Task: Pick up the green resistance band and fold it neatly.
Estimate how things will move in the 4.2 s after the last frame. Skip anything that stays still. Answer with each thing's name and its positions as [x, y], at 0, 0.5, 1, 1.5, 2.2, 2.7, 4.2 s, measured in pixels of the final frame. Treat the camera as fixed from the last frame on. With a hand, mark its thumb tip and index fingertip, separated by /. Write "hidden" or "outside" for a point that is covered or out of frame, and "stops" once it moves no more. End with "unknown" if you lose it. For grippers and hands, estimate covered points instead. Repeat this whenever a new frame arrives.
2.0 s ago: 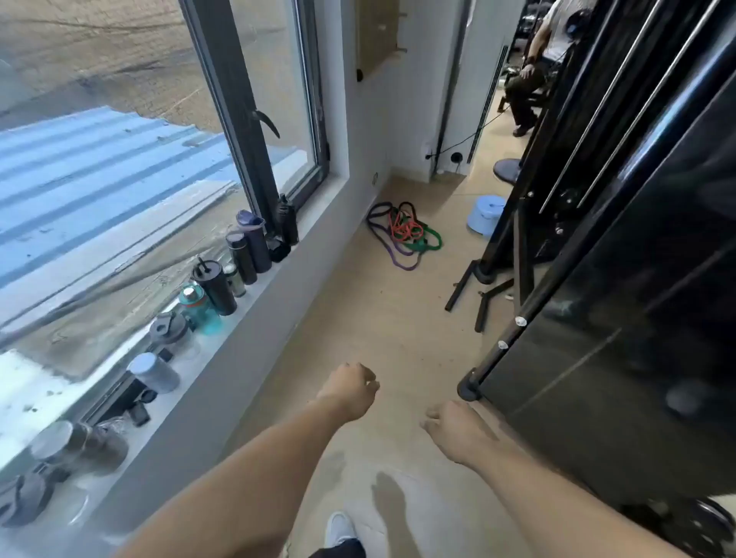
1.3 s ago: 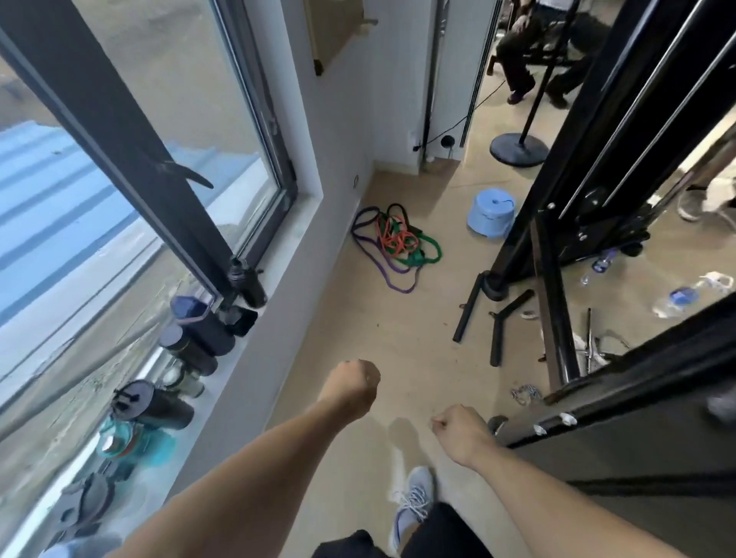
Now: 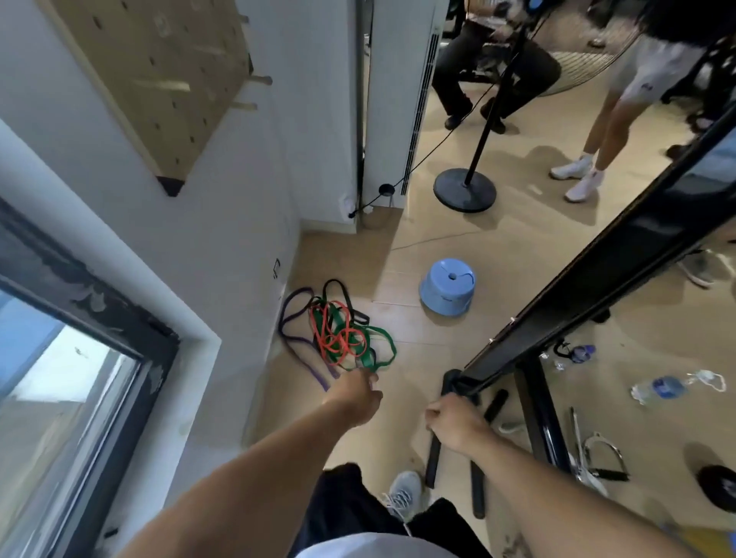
left hand: [377, 393]/[374, 382] [396, 313]/[393, 308] [368, 273]/[369, 273] [358, 251]/[361, 252] [401, 176]/[396, 178] [383, 165]/[378, 168] [410, 228]/[405, 239]
right hand: [433, 417]/[444, 437] [442, 331]/[445, 343] [411, 274]/[414, 281] [410, 243]/[414, 251] [443, 191]/[439, 196] [426, 160]/[423, 165] [397, 207]/[390, 217]

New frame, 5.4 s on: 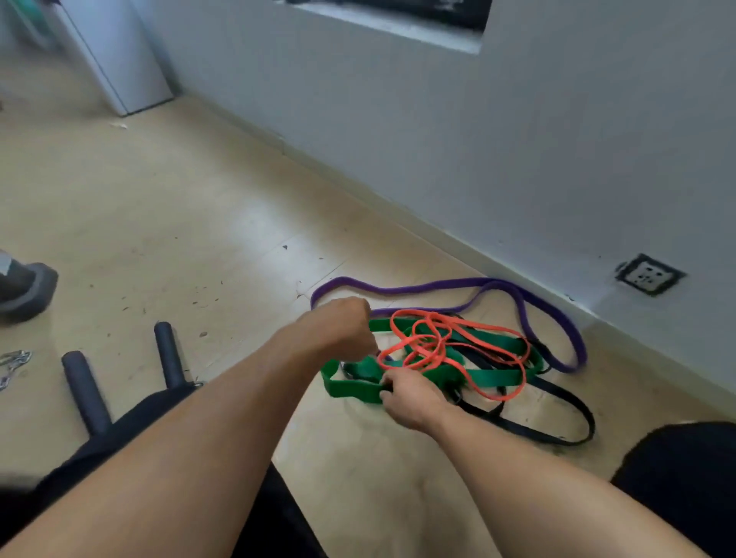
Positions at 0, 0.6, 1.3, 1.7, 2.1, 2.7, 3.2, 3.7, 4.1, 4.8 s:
green resistance band: [397, 370] [502, 282] [545, 299] [538, 293] [581, 289] [642, 149] [587, 262] [547, 272] [540, 277] [525, 293]
left hand: [372, 346]/[366, 319] [515, 140]/[504, 181] [657, 122]/[630, 114] [569, 167]/[556, 162] [679, 100]/[653, 86] unknown
right hand: [384, 395]/[380, 394] [511, 190]/[513, 162] [568, 258]/[591, 249] [559, 254]/[592, 257] [608, 243]/[630, 234] [644, 153]/[655, 182] [619, 252]/[620, 249] [582, 272]/[604, 238] [562, 273]/[571, 271] [586, 252]/[592, 207]

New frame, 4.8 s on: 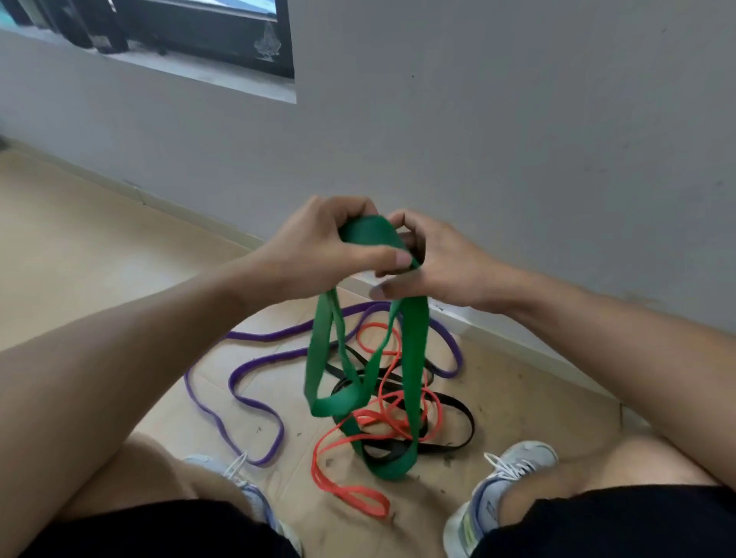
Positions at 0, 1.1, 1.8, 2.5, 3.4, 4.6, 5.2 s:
green resistance band: [379, 322] [377, 284] [355, 297] [282, 378] [289, 381] [340, 299] [343, 289]
orange resistance band: [379, 426] [379, 426] [379, 426] [380, 411] [405, 274] [431, 389] [431, 389]
left hand: [409, 258]/[381, 251] [410, 175]/[379, 181] [397, 203]/[347, 176] [323, 322]/[328, 304] [327, 318]/[323, 301] [372, 218]/[354, 197] [355, 203]/[338, 186]
right hand: [375, 296]/[376, 252] [370, 339]/[365, 321] [378, 390]/[353, 353] [363, 453]/[369, 418] [474, 146]/[472, 155] [332, 306]/[317, 280] [328, 301]/[322, 291]

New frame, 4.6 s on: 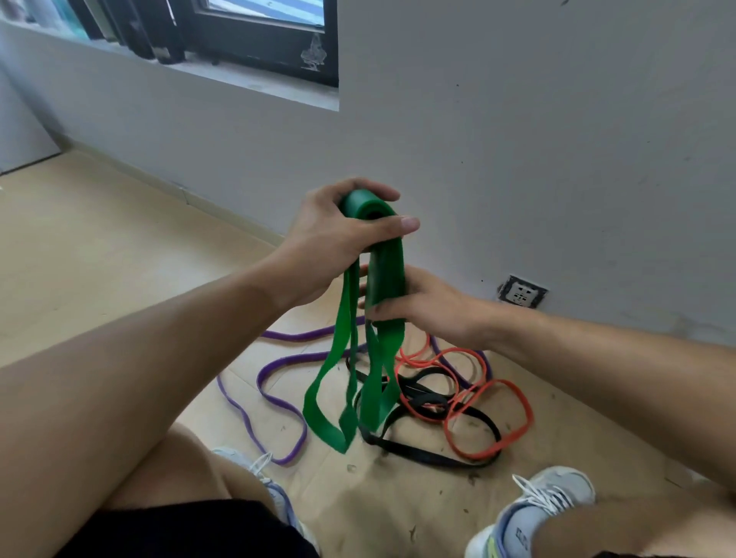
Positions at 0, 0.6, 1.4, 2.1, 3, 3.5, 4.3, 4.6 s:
green resistance band: [377, 305] [381, 295] [392, 298] [407, 347] [382, 330] [371, 289] [365, 287] [380, 316]
left hand: [416, 226]/[398, 204] [398, 210]/[383, 192] [314, 177]/[298, 172] [371, 333]/[386, 237] [383, 289]/[404, 276] [389, 248]/[382, 226] [379, 277]/[376, 250] [403, 299]/[404, 267]
right hand: [368, 311]/[354, 284] [364, 306]/[358, 295] [389, 334]/[396, 319] [406, 325]/[397, 297] [428, 363]/[424, 356] [420, 372]/[411, 355] [475, 327]/[481, 317] [431, 378]/[419, 320]

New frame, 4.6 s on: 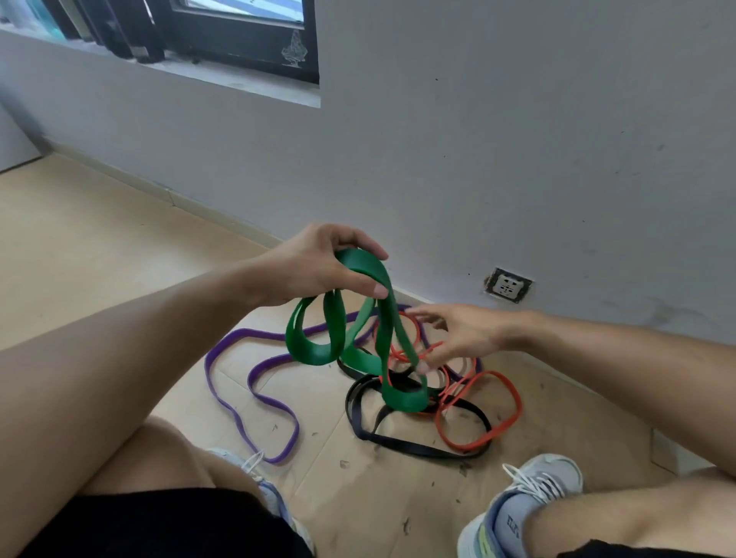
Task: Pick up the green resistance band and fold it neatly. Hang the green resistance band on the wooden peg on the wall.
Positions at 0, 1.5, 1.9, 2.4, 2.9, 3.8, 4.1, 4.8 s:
green resistance band: [362, 311] [364, 317] [386, 298] [411, 296] [565, 183] outside outside outside
left hand: [383, 293]/[385, 261] [380, 301]/[392, 250] [380, 292]/[380, 272] [401, 247]/[382, 218] [559, 111]/[546, 97] outside unknown
right hand: [416, 371]/[404, 314] [382, 308]/[375, 285] [388, 312]/[383, 279] [419, 258]/[444, 234] [582, 121]/[618, 94] unknown

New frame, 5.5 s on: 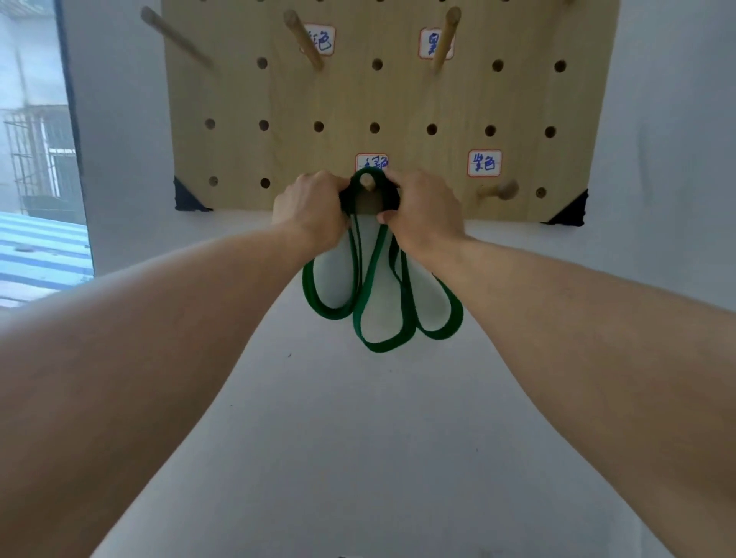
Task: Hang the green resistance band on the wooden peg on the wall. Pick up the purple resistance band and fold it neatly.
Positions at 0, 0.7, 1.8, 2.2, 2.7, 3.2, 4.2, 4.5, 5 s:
green resistance band: [377, 253] [378, 379] stops
left hand: [341, 211]/[352, 188] [311, 357]/[300, 288] outside outside outside outside outside outside outside
right hand: [382, 212]/[376, 180] [346, 319]/[349, 278] outside outside outside outside outside outside outside

